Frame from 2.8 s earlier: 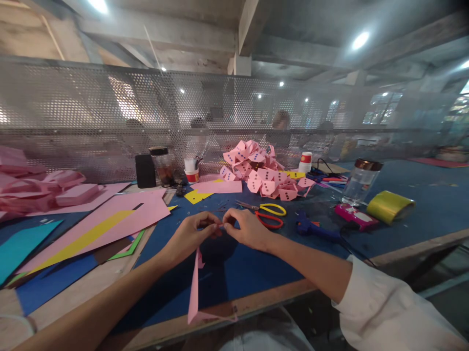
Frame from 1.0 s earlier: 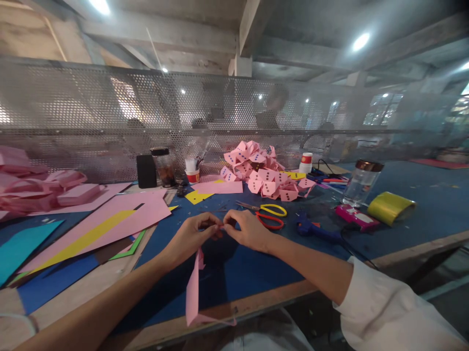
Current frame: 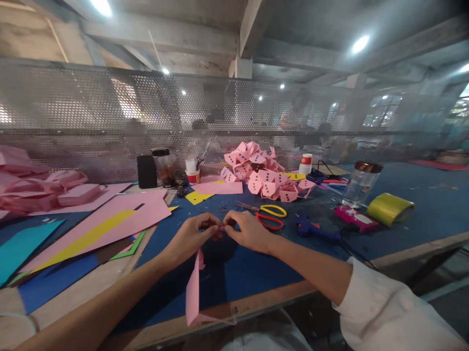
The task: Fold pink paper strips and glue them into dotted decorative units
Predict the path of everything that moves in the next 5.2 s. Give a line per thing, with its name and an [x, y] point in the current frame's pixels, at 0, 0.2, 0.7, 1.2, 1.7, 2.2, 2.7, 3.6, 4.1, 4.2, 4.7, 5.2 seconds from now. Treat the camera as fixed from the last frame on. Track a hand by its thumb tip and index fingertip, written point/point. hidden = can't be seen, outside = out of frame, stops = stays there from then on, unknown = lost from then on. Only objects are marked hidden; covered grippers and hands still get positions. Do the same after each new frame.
pink paper strip: [193, 295] [193, 295] [192, 296] [192, 296] [193, 295] [193, 296] [192, 296] [196, 292] [203, 271] [202, 271] [205, 254] [221, 218]
left hand: [221, 226]/[224, 227] [222, 226]/[224, 228] [222, 226]/[224, 228] [221, 226]/[224, 227] [221, 226]/[224, 228] [221, 227]/[224, 228] [221, 226]/[224, 227] [219, 223]/[221, 224] [209, 212]/[209, 211] [209, 212]/[208, 211] [208, 208]/[208, 207] [209, 210]/[210, 211]
right hand: [227, 228]/[225, 227] [227, 228]/[225, 228] [227, 228]/[225, 228] [227, 228]/[226, 227] [227, 228]/[225, 227] [227, 229]/[225, 227] [228, 228]/[226, 227] [227, 224]/[225, 220] [210, 260]/[219, 256] [209, 270]/[218, 264] [221, 250]/[220, 254] [237, 209]/[237, 213]

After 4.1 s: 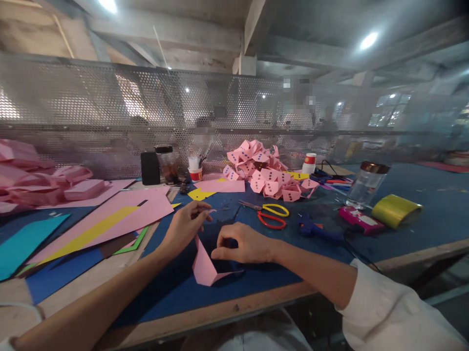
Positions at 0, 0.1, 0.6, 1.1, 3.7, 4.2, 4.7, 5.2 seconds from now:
pink paper strip: [204, 268] [204, 268] [207, 252] [223, 216] [205, 206] stops
blue hot glue gun: [317, 230] [317, 230] [317, 230] [317, 230] [229, 202] [231, 201] [228, 208] [227, 210]
left hand: [211, 210]/[211, 208] [211, 210]/[211, 208] [210, 206]/[210, 205] [211, 208]/[212, 209] [194, 202]/[193, 204] unknown
right hand: [212, 257]/[221, 254] [210, 267]/[220, 262] [222, 248]/[222, 252] [240, 208]/[239, 211] [226, 213]/[228, 208] [227, 212]/[229, 209] [225, 217]/[231, 215] [223, 220]/[233, 217]

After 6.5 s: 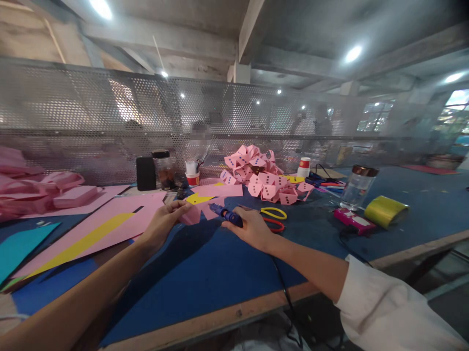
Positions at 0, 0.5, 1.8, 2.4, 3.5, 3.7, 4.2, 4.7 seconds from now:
pink paper strip: [202, 210] [202, 209] [202, 210] [201, 209] [201, 210] [201, 209] [189, 198] hidden
blue hot glue gun: [227, 214] [228, 215] [228, 215] [230, 208] [228, 212] [229, 213] [233, 204] [234, 200]
left hand: [193, 205]/[192, 209] [193, 205]/[192, 209] [193, 205]/[192, 209] [193, 204]/[191, 209] [193, 205]/[191, 209] [193, 204]/[190, 208] [178, 195]/[177, 199] unknown
right hand: [223, 224]/[234, 222] [224, 222]/[234, 221] [226, 222]/[234, 221] [225, 219]/[230, 219] [224, 221]/[234, 222] [225, 220]/[234, 223] [226, 215]/[233, 220] [227, 211]/[234, 215]

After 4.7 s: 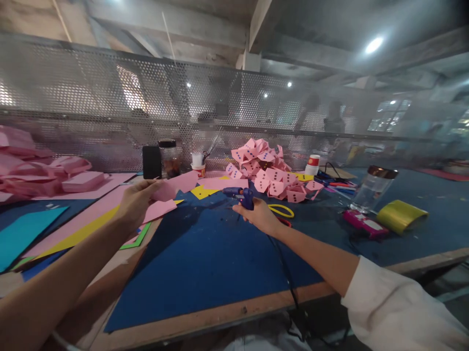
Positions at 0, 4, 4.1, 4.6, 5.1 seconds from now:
blue hot glue gun: [241, 195] [224, 177] [218, 183] [209, 200] [209, 207]
right hand: [233, 205]/[240, 210] [218, 187]/[223, 191] [213, 192]/[219, 197] [209, 208]/[215, 207] [216, 214]/[213, 209]

